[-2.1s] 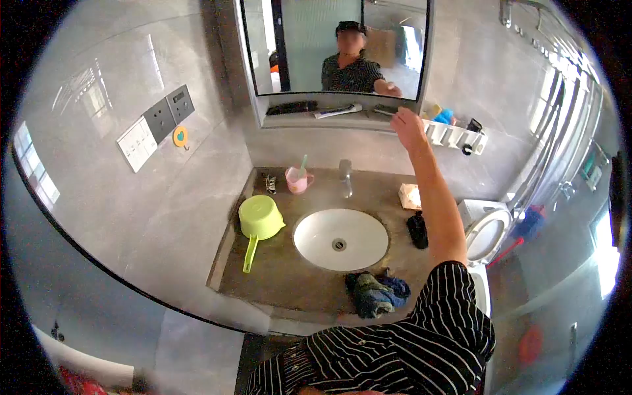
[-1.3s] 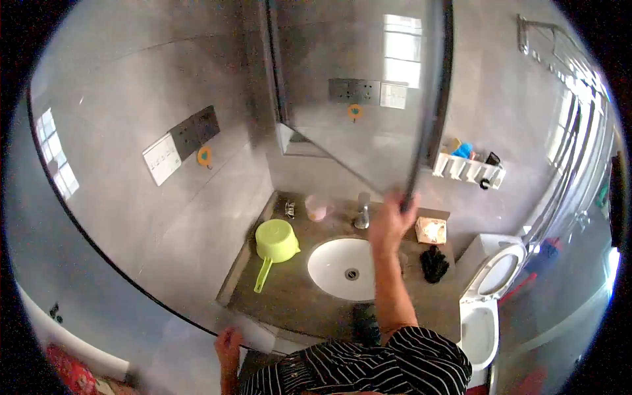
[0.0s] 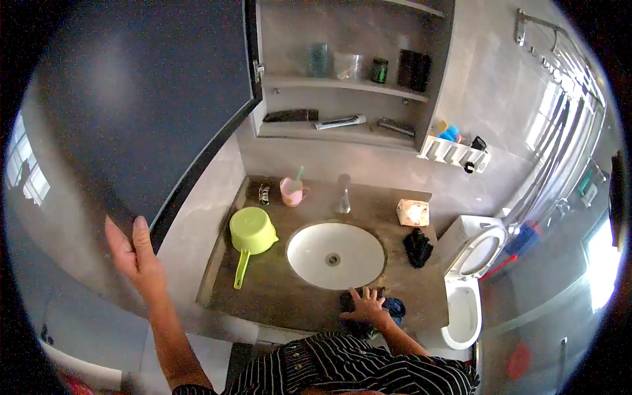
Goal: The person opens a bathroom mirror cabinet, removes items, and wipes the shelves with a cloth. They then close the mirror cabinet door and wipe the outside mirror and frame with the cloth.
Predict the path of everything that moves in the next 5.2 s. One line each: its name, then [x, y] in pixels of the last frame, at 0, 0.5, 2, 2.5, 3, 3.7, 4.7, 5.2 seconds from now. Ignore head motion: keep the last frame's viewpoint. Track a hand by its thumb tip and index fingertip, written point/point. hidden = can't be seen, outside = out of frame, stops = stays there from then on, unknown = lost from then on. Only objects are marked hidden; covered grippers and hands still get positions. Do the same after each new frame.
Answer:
mirrored cabinet door: [148, 94] [149, 94] [152, 103] [161, 83] [165, 74] [174, 56] stops
blue and green cloth: [375, 311] [370, 309] outside outside outside outside outside outside
clear tumbler with white toothbrush: outside outside outside outside outside outside [241, 101] [231, 111]
left hand: [133, 222]/[114, 210] [129, 225]/[108, 218] [140, 270]/[125, 265] [144, 254]/[125, 243] unknown
right hand: [340, 317]/[353, 288] [357, 333]/[377, 303] outside outside unknown

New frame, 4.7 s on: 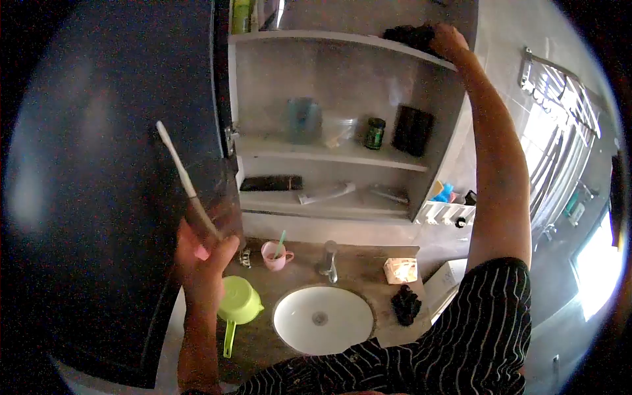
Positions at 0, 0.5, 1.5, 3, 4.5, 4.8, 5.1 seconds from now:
blue and green cloth: [415, 39] [330, 21] [413, 13] [283, 357] stops
clear tumbler with white toothbrush: [211, 205] [199, 217] [192, 219] [268, 251] [429, 33] stops
green and white toothbrush: hidden hidden hidden hidden [343, 31] [347, 30] [361, 28]
left hand: [232, 240]/[201, 201] [223, 253]/[192, 219] [215, 252]/[189, 215] [282, 281]/[259, 233] [223, 334]/[218, 324] [216, 338]/[212, 331] [223, 338]/[215, 329]
right hand: [423, 38]/[420, 27] [343, 18]/[333, 6] [434, 9]/[447, 3] [287, 288]/[285, 209] [365, 29]/[360, 19] [358, 39]/[353, 31] [372, 34]/[367, 27]

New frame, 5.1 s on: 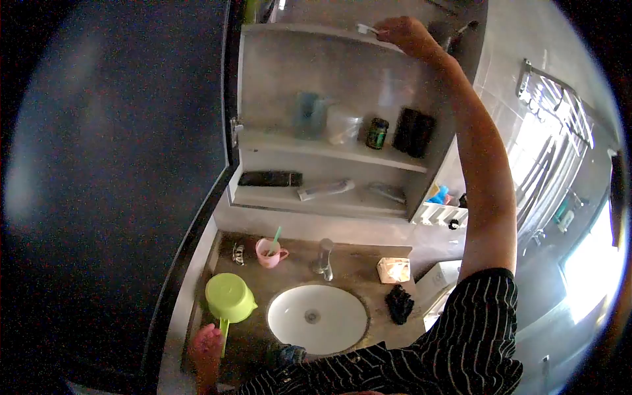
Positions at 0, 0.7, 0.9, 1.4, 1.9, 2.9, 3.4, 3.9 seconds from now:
blue and green cloth: [282, 355] [282, 355] [282, 355] [282, 355] [282, 355] [282, 357] [272, 274] [321, 19]
green and white toothbrush: [373, 30] [456, 16] [453, 14] [455, 29] stops
clear tumbler with dark toothbrush: [276, 11] [276, 11] [276, 11] [276, 11] [290, 5] [411, 34] stops
left hand: [220, 338]/[211, 328] [218, 340]/[211, 332] [217, 343]/[209, 336] [219, 347]/[212, 340] [214, 352]/[205, 345] [277, 346]/[281, 341] [295, 291]/[261, 240] [188, 364]/[164, 358]
right hand: [384, 36]/[379, 29] outside/[471, 2] outside/[465, 1] outside [297, 23]/[284, 4] [309, 250]/[295, 214] [289, 277]/[276, 233] [319, 16]/[321, 1]

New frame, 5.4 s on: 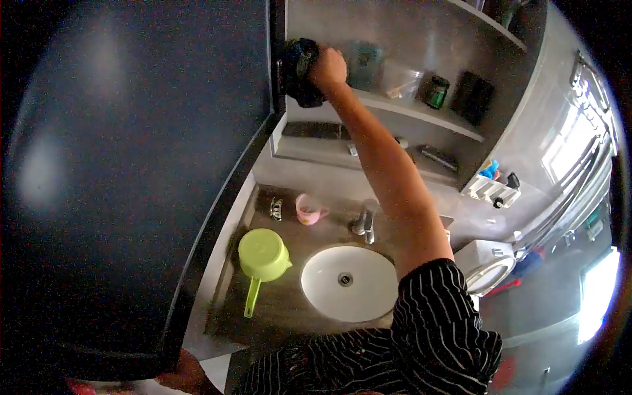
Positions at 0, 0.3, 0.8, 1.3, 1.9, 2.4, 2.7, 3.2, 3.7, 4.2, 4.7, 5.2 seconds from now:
mirrored cabinet door: [143, 163] [145, 164] [141, 155] [138, 149] [243, 110] stops
blue and green cloth: [302, 72] [303, 71] [301, 71] [312, 81] [319, 87] [411, 171] [472, 173] [438, 145] [317, 73] [380, 188] [451, 217] [452, 202]
translucent teal container: [365, 65] [365, 65] [365, 65] [365, 65] [365, 65] [365, 65] [368, 63] [346, 35] [328, 3] [327, 59] [317, 63] [332, 66]
left hand: [160, 357]/[160, 352] [160, 354]/[157, 350] [152, 345]/[144, 341] [165, 377]/[163, 344] [303, 308]/[296, 292] [324, 180]/[319, 171] [395, 82]/[357, 51] [383, 36]/[338, 4] [363, 4]/outside [349, 55]/[317, 32] [346, 58]/[320, 26] [420, 79]/[400, 73]
right hand: [311, 65]/[312, 49] [302, 67]/[311, 42] [299, 63]/[303, 55] [319, 72]/[318, 60] [317, 98]/[320, 66] [411, 178]/[428, 151] [465, 184]/[489, 157] [433, 157]/[453, 127] [316, 72]/[317, 56] [394, 190]/[391, 161] [457, 226]/[466, 198] [462, 213]/[473, 184]

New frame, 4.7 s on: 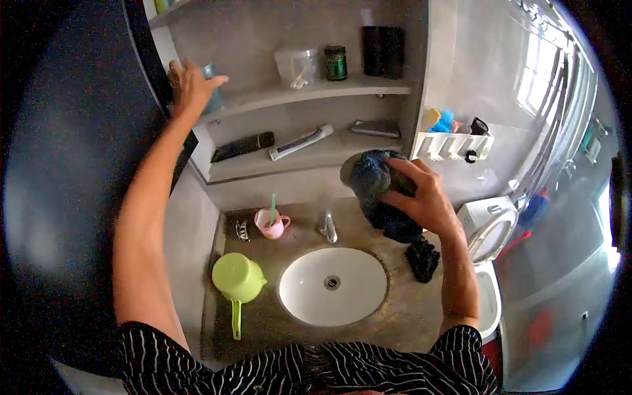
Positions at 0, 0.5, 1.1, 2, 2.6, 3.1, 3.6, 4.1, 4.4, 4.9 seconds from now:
blue and green cloth: [381, 190] [371, 172] [260, 84] [410, 165] [413, 154] [314, 72] [334, 85] [445, 210] [469, 250] [467, 272]
clear plastic tub: [297, 67] [289, 64] [216, 41] [243, 79] [250, 78] stops
small dark green jar: [336, 63] [336, 63] [336, 63] [336, 63] [331, 60] [270, 40] [289, 58] [295, 68] stops
left hand: [228, 73]/[197, 57] [303, 59]/[287, 62] [232, 35]/[219, 38] [261, 72]/[222, 56] [345, 60]/[326, 58] [287, 39]/[271, 39] [304, 59]/[287, 60] [308, 67]/[289, 65] [363, 66]/[329, 36] [390, 55]/[378, 42]
right hand: [389, 197]/[390, 161] [384, 181]/[386, 141] [245, 96]/[255, 70] [413, 171]/[419, 141] [419, 163]/[429, 129] [307, 70]/[314, 48] [330, 84]/[333, 65] [451, 214]/[458, 190] [475, 256]/[481, 234] [472, 277]/[476, 261]

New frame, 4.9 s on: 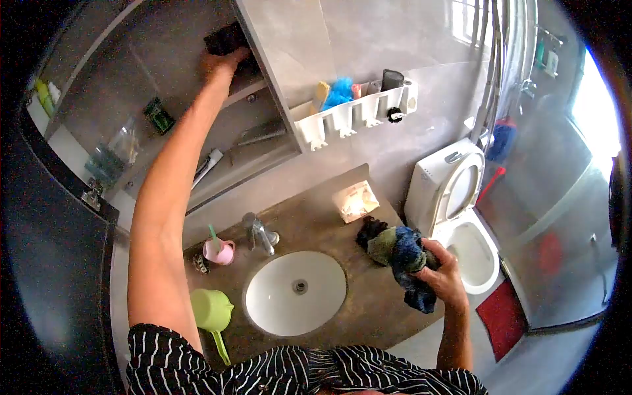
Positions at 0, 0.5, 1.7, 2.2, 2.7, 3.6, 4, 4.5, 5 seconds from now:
blue and green cloth: [405, 262] [371, 247] [233, 83] [226, 98] [326, 293] [354, 305] [358, 315] [344, 307] [307, 277]
black ribbed holder: [230, 46] [220, 53] [99, 171] [115, 138] [203, 70] [228, 53] [228, 73] [229, 75] hidden
left hand: [245, 51]/[231, 44] [238, 60]/[226, 50] [115, 167]/[108, 161] [133, 134]/[126, 129] [221, 67]/[212, 68] [240, 65]/[229, 61] [242, 57]/[236, 54] [196, 64]/[177, 62] [199, 305]/[199, 302]
right hand: [412, 269]/[417, 244] [380, 256]/[383, 224] [231, 88]/[229, 80] [228, 88]/[229, 82] [339, 298]/[326, 273] [363, 311]/[356, 288] [365, 318]/[361, 295] [353, 312]/[349, 287] [312, 284]/[308, 254]

